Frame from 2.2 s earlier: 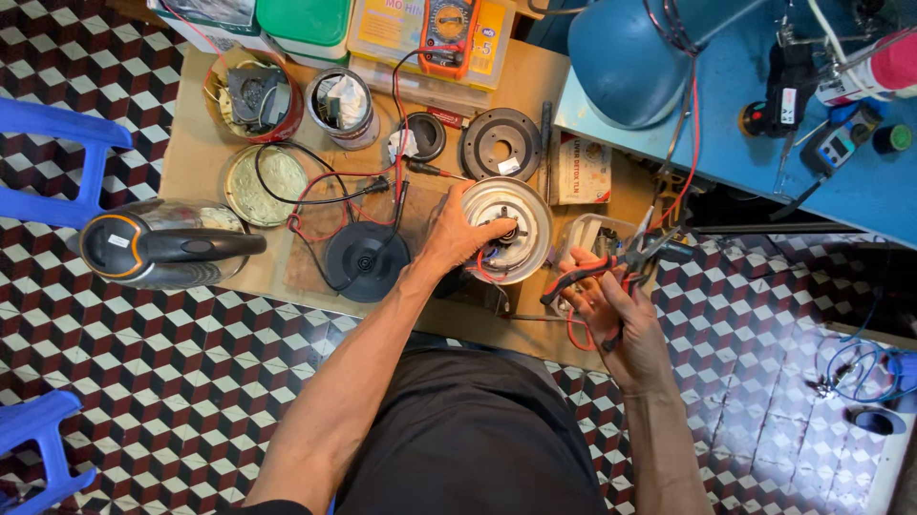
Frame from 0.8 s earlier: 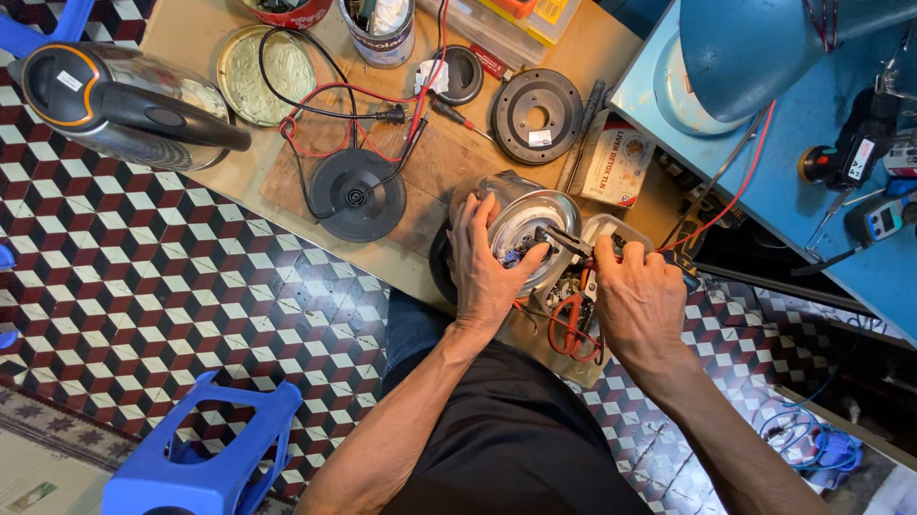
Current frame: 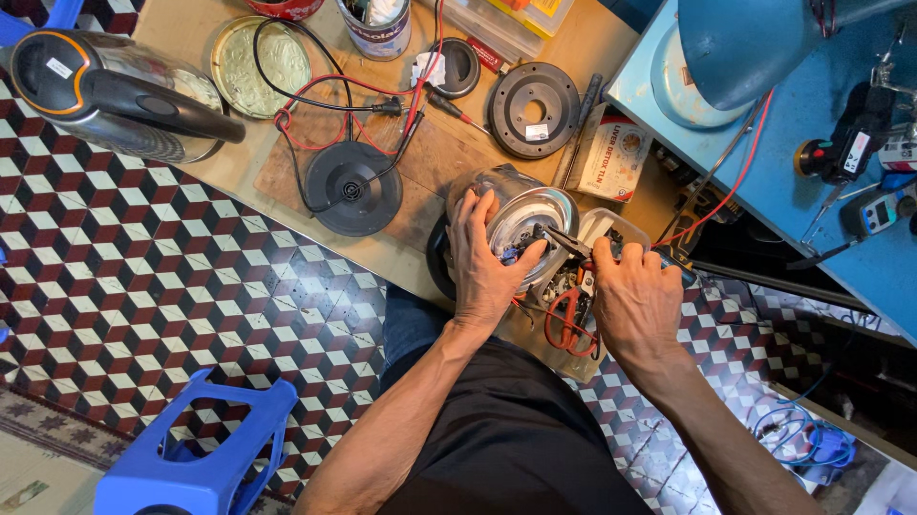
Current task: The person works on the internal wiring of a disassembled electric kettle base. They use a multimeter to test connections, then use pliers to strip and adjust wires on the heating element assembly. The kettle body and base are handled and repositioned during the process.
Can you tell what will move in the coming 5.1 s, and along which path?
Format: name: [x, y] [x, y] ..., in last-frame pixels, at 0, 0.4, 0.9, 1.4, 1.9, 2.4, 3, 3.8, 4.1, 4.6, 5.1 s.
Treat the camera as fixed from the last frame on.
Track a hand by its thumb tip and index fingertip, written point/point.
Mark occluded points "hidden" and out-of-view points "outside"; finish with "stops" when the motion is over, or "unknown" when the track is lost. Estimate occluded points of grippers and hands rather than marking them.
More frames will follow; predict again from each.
red and black needle-nose pliers: [579, 246] [578, 245] [575, 243] [583, 250] [560, 274] [588, 250] [577, 231] [577, 230] [574, 232] [594, 236] [575, 278]
left hand: [543, 248]/[486, 192] [542, 245]/[486, 191] [542, 244]/[483, 190] [540, 248]/[487, 192] [538, 251]/[486, 194] [542, 244]/[496, 185] [540, 231]/[485, 176] [537, 229]/[486, 173] [537, 229]/[485, 173] [539, 234]/[488, 176] [534, 226]/[507, 158]
right hand: [602, 270]/[608, 249] [610, 270]/[612, 250] [608, 272]/[614, 264] [575, 266]/[596, 287] [574, 262]/[548, 278] [601, 268]/[608, 258] [560, 240]/[563, 219] [554, 236]/[561, 221] [552, 238]/[558, 223] [577, 243]/[575, 232] [572, 293]/[566, 308]

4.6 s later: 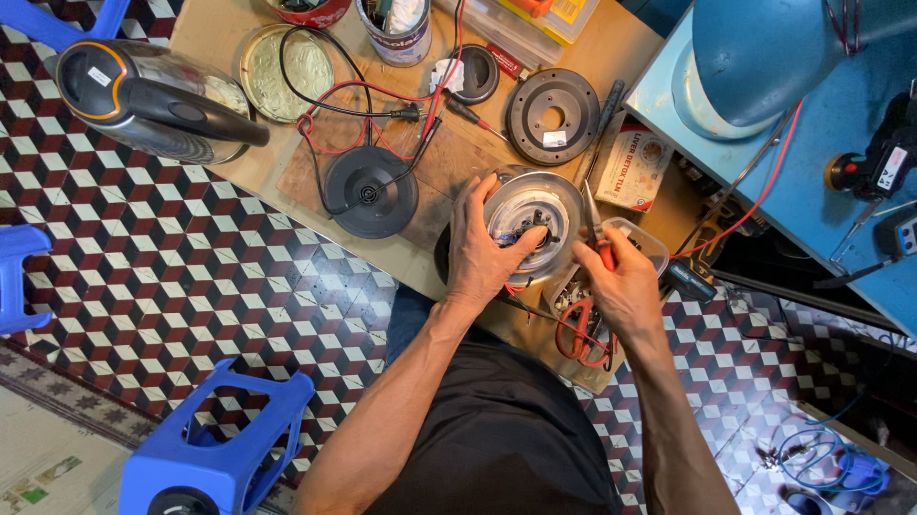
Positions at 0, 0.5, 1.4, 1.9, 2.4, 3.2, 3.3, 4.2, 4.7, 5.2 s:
steel kettle with exposed heating element: [527, 225] [526, 221] [534, 226] [533, 227] [533, 233] [526, 217] [526, 214] [522, 210] [519, 207] [515, 205]
red and black needle-nose pliers: [600, 237] [581, 280] [597, 241] [591, 265] [549, 297] [585, 243] [581, 236] [578, 210] [565, 207] [562, 212]
left hand: [543, 235]/[492, 175] [537, 226]/[512, 157] [541, 232]/[518, 160] [541, 233]/[520, 161] [537, 247]/[513, 177] [537, 220]/[506, 154] [537, 215]/[505, 150] [534, 208]/[504, 146] stops
right hand: [581, 244]/[581, 233] [576, 295]/[571, 311] [602, 259]/[621, 275] [585, 270]/[593, 294] [564, 283]/[544, 298] [606, 260]/[613, 253] [616, 258]/[613, 239] [621, 222]/[621, 179] [583, 243]/[609, 180] [610, 235]/[616, 209]

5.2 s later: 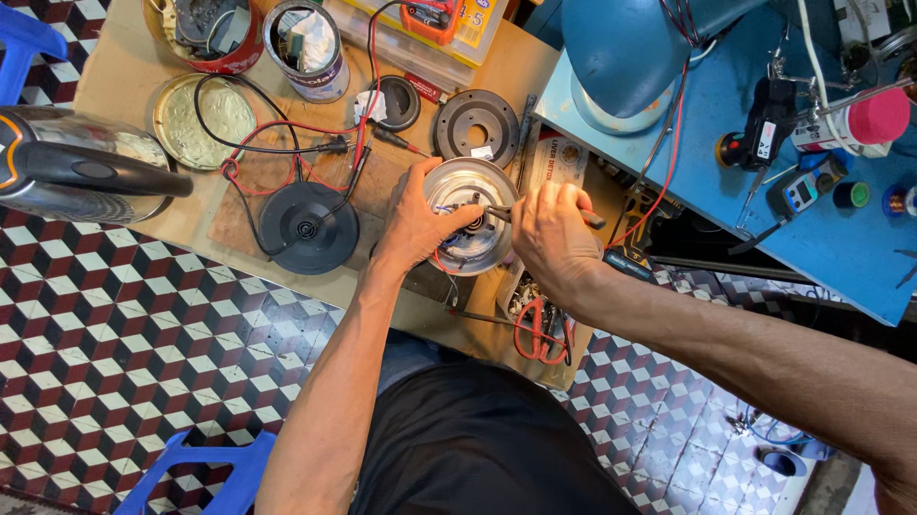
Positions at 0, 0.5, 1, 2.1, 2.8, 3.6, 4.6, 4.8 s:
steel kettle with exposed heating element: [464, 216] [468, 231] [473, 215] [479, 239] [461, 206] [444, 187] stops
red and black needle-nose pliers: [507, 215] [521, 241] [536, 296] [499, 292] [502, 247] [485, 182] [472, 168] [474, 171]
left hand: [476, 212]/[438, 162] [480, 232]/[441, 175] [479, 199]/[441, 158] [418, 197]/[434, 185] [421, 125]/[429, 164] [465, 94]/[452, 130] [480, 101]/[461, 140] [480, 99]/[455, 143]
right hand: [553, 228]/[554, 204] [551, 259]/[554, 253] [533, 310]/[548, 340] [500, 305]/[519, 322] [509, 265]/[516, 267] [530, 198]/[510, 176] [514, 180]/[492, 145] [518, 177]/[493, 145]

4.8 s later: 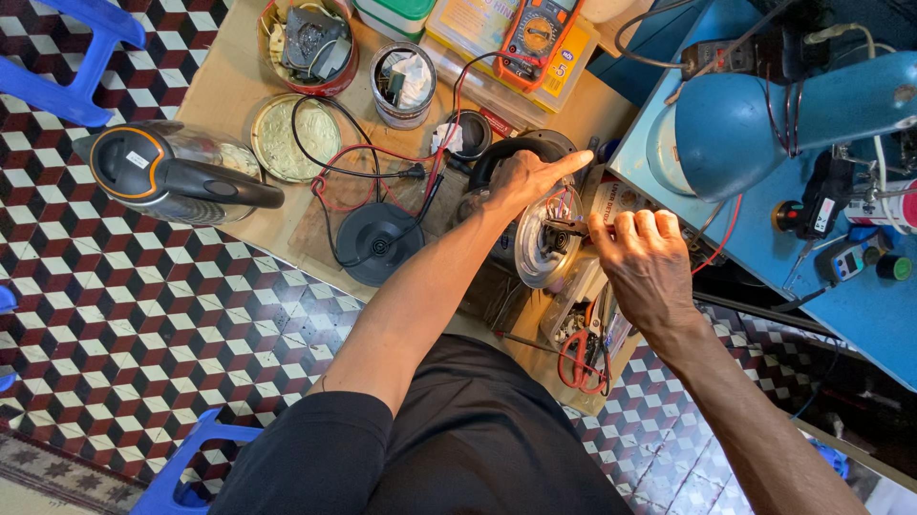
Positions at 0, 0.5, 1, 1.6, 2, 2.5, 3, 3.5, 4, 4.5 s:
steel kettle with exposed heating element: [533, 232] [536, 229] [535, 228] [532, 228] [518, 229] [520, 242] [522, 242] [525, 241] [531, 252] [533, 246]
red and black needle-nose pliers: [577, 229] [574, 225] [571, 224] [577, 226] [572, 240] [519, 306] [511, 301] [514, 296] [526, 307] [521, 307]
left hand: [585, 158]/[548, 189] [584, 154]/[541, 187] [581, 155]/[536, 189] [573, 153]/[532, 183] [531, 150]/[523, 180] [472, 184]/[483, 203] [467, 187]/[477, 202] [468, 187]/[480, 206] [470, 248]/[482, 200] [496, 294]/[487, 199]
right hand: [620, 241]/[600, 209] [617, 246]/[601, 211] [611, 244]/[604, 221] [584, 241]/[582, 236] [576, 258]/[588, 278] [517, 314]/[500, 321] [517, 307]/[494, 311] [522, 304]/[498, 308] [533, 310]/[513, 319] [527, 316]/[506, 321]

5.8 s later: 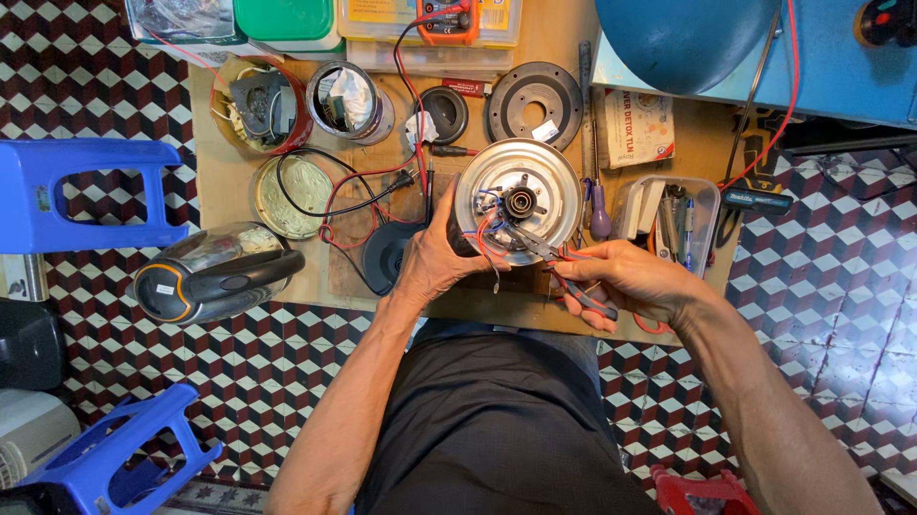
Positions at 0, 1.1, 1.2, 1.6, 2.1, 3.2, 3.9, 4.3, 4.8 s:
red and black needle-nose pliers: [560, 263] [558, 260] [555, 261] [561, 256] [561, 257] [541, 272] [559, 264] [562, 262] [545, 269]
left hand: [504, 268]/[452, 174] [501, 269]/[452, 179] [502, 270]/[451, 182] [531, 272]/[456, 182] [537, 267]/[462, 175] [525, 266]/[462, 177] [531, 268]/[457, 181] [535, 268]/[458, 182] [528, 266]/[457, 182]
right hand: [563, 264]/[562, 285] [558, 266]/[560, 291] [558, 264]/[561, 289] [558, 255]/[551, 269] [565, 251]/[555, 271] [541, 268]/[532, 290] [561, 258]/[555, 283] [564, 256]/[565, 284] [545, 267]/[545, 289]

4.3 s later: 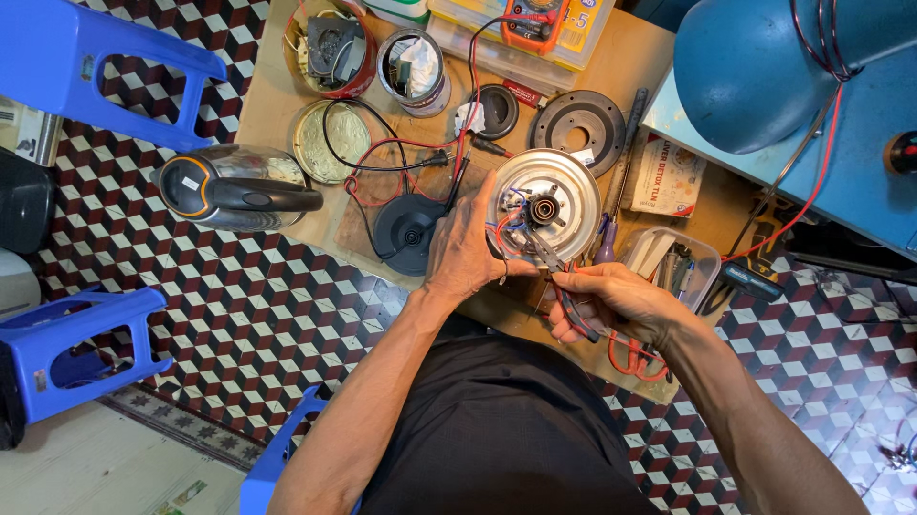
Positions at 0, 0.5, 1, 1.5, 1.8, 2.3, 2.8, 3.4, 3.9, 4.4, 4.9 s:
red and black needle-nose pliers: [559, 276] [542, 277] [532, 278] [557, 273] [559, 271] [561, 270] [562, 267] [521, 281] [555, 273] stops
left hand: [533, 274]/[486, 171] [526, 271]/[485, 171] [523, 265]/[484, 170] [531, 273]/[485, 171] [533, 271]/[484, 170] [533, 272]/[485, 170] [534, 271]/[485, 168] [521, 259]/[480, 173] [525, 274]/[480, 172] stops
right hand: [563, 271]/[555, 298] [543, 274]/[536, 296] [533, 274]/[512, 291] [560, 268]/[556, 296] [562, 263]/[551, 294] [565, 265]/[559, 295] [563, 263]/[562, 292] [530, 275]/[507, 292] [559, 265]/[549, 294] stops

